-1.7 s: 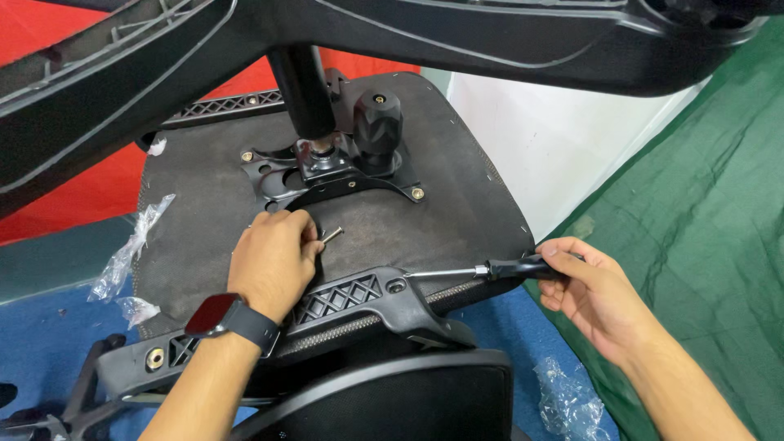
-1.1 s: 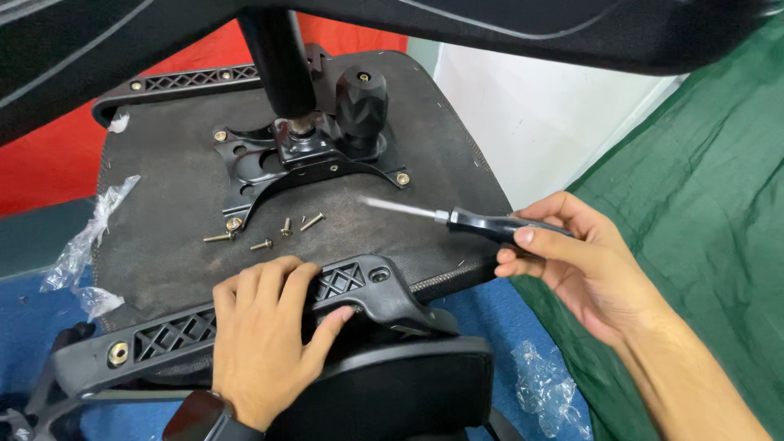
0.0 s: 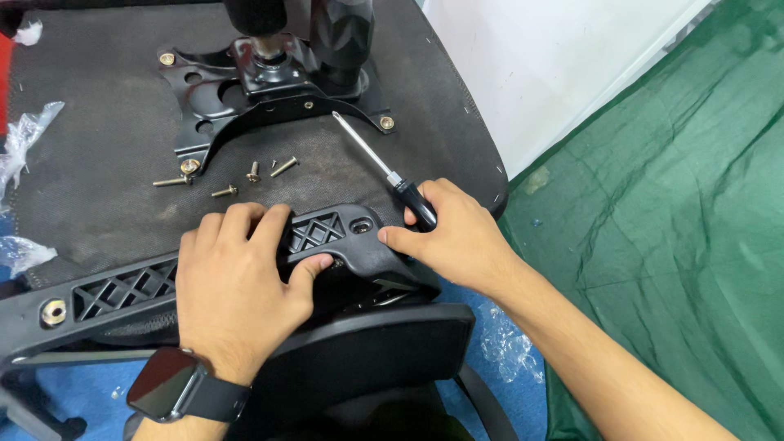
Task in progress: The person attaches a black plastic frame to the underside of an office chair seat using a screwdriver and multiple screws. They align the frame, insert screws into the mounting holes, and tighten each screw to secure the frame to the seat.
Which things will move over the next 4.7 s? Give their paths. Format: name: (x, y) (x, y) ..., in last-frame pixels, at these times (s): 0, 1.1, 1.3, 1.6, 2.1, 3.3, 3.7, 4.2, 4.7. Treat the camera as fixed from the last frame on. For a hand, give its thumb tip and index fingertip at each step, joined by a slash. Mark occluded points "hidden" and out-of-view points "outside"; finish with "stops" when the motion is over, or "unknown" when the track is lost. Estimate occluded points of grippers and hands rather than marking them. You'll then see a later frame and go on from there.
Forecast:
black-handled screwdriver: (398, 184) (383, 192) (385, 194) (377, 204) (210, 288) (105, 334) (122, 301) (121, 282) (123, 279)
black plastic armrest frame: (227, 263) (231, 271) (236, 270) (246, 272) (240, 286) (252, 284) (239, 290) (232, 284) (232, 285)
left hand: (325, 262)/(283, 217) outside/(38, 300) (2, 281)/(49, 300) (26, 277)/(84, 300) outside/(66, 310) (155, 365)/(178, 342) (108, 378)/(149, 348) (39, 384)/(134, 328) (3, 385)/(146, 320)
right hand: (381, 238)/(422, 230) (372, 242)/(415, 238) (373, 239)/(415, 240) (375, 243)/(407, 234) (236, 333)/(241, 263) (163, 369)/(158, 300) (160, 376)/(162, 279) (166, 360)/(165, 262) (166, 357)/(167, 256)

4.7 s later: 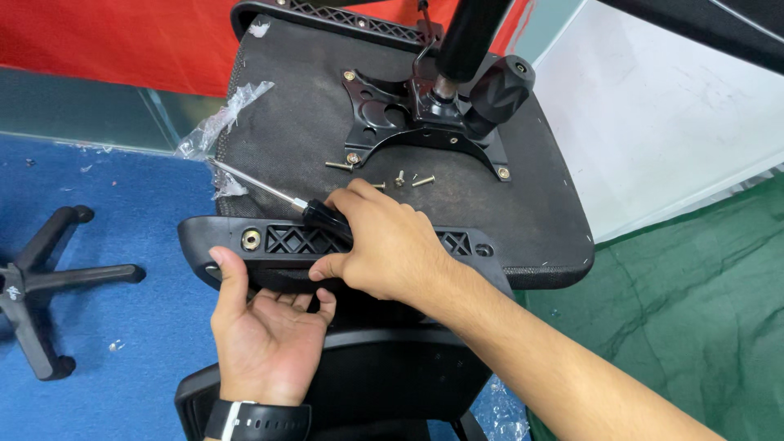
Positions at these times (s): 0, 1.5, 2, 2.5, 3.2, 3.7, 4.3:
black-handled screwdriver: (306, 208) (327, 152) (215, 201) (186, 212) (172, 256) (175, 243) (190, 248)
black plastic armrest frame: (355, 247) (372, 253) (372, 260) (362, 277) (354, 282) stops
long silver screw: (338, 165) hidden (252, 235) (227, 243) (224, 262) (227, 260) hidden
left hand: (211, 252)/(289, 249) (231, 245)/(272, 239) (249, 246)/(269, 244) (265, 253)/(268, 241) (266, 262)/(273, 250) (276, 260)/(277, 252) (272, 265)/(273, 249)
right hand: (316, 280)/(335, 204) (348, 181)/(348, 152) (264, 232)/(254, 224) (231, 241)/(216, 212) (234, 261)/(228, 240) (236, 263)/(236, 240) (218, 282)/(243, 241)

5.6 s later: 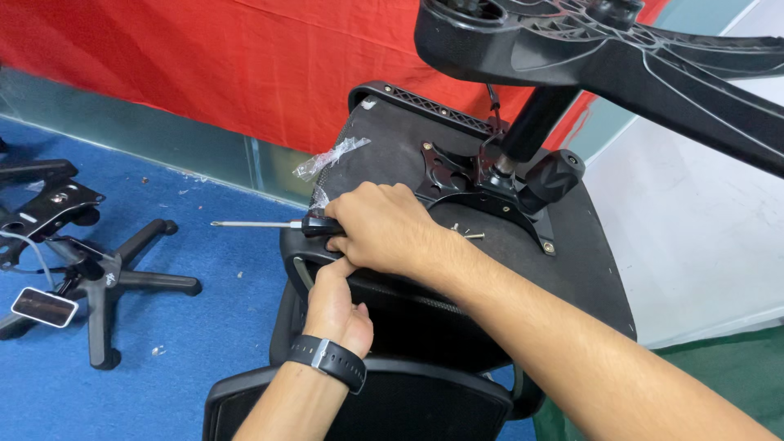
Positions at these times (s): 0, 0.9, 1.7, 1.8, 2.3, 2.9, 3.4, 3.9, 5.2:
black-handled screwdriver: (301, 225) (304, 226) (301, 229) (300, 228) (300, 224) (297, 226) (297, 230) (299, 233) (363, 178)
black plastic armrest frame: (404, 282) (405, 282) (405, 286) (406, 286) (406, 287) (404, 288) (403, 285) (404, 284) (422, 276)
right hand: (333, 248)/(337, 231) (333, 250)/(337, 224) (332, 247)/(329, 229) (341, 249)/(333, 230) (344, 246)/(337, 234) (336, 247)/(342, 232) (343, 246)/(337, 230) (334, 251)/(335, 235) (369, 149)/(376, 119)

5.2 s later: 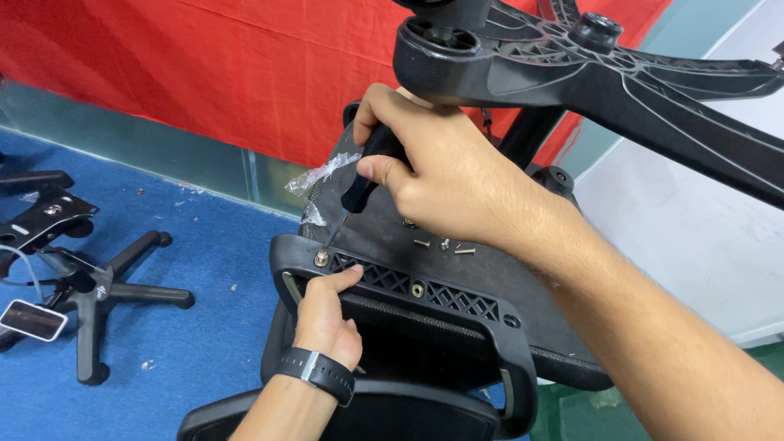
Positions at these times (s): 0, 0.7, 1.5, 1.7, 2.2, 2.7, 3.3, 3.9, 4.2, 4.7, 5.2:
black-handled screwdriver: (355, 196) (350, 197) (336, 196) (333, 194) (326, 184) (329, 185) (335, 186) (343, 188) (339, 184) (334, 186) (334, 191)
left hand: (358, 267)/(350, 266) (359, 267)/(353, 266) (364, 269)/(359, 268) (367, 270)/(361, 272) (368, 267)/(370, 269) (369, 267)/(372, 271) (373, 269)/(375, 274) (374, 269)/(366, 280) (375, 268)/(365, 280) (375, 270)/(367, 281) (376, 270)/(360, 286)
right hand: (361, 168)/(368, 139) (354, 165)/(360, 129) (323, 166)/(327, 129) (340, 166)/(321, 124) (313, 121)/(315, 97) (314, 124)/(305, 96) (307, 124)/(318, 103) (328, 150)/(366, 137) (315, 123)/(325, 102) (297, 130)/(313, 94) (308, 146)/(337, 123)

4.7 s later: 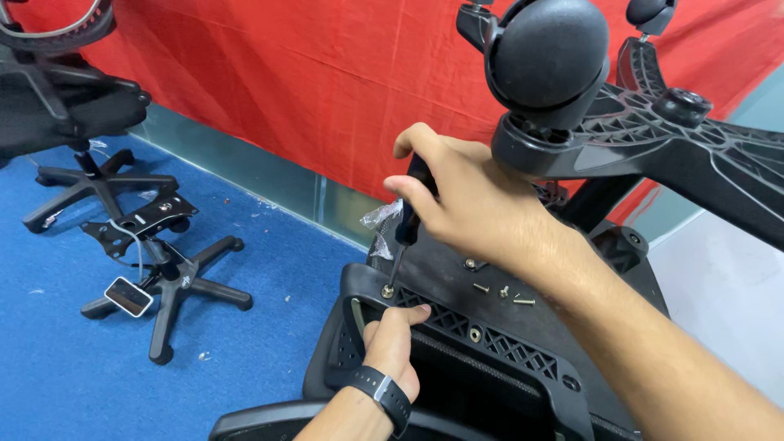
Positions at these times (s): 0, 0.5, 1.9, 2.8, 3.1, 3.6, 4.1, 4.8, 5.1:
black plastic armrest frame: (474, 334) (474, 335) (471, 334) (466, 335) (467, 336) (469, 333) (467, 329) (460, 330) (454, 326)
left hand: (426, 308)/(414, 316) (427, 308)/(406, 320) (424, 308)/(404, 318) (417, 306)/(414, 312) (420, 306)/(407, 313) (424, 305)/(403, 313) (423, 303)/(402, 312) (414, 302)/(414, 302) (409, 297)/(403, 294)
right hand: (383, 177)/(401, 145) (388, 190)/(415, 170) (402, 184)/(422, 165) (386, 182)/(398, 162) (389, 180)/(422, 180) (366, 166)/(405, 168) (387, 166)/(410, 165) (394, 178)/(402, 164) (385, 190)/(422, 176)

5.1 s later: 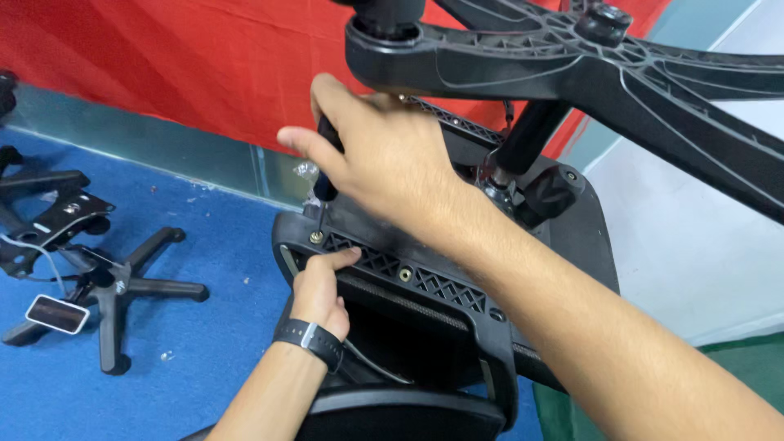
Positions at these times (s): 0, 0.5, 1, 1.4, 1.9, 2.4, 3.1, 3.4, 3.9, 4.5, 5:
black-handled screwdriver: (325, 187) (319, 186) (315, 177) (326, 182) (338, 190) (358, 204) (350, 188) (336, 184) (336, 190) (374, 203) (491, 258)
right hand: (296, 140)/(335, 121) (279, 141)/(328, 117) (286, 129)/(325, 115) (328, 129)/(341, 105) (337, 138)/(348, 120) (361, 160)/(366, 146) (343, 129)/(380, 129) (320, 138)/(345, 116) (315, 156)/(365, 143) (396, 169)/(426, 187) (512, 295)/(494, 282)

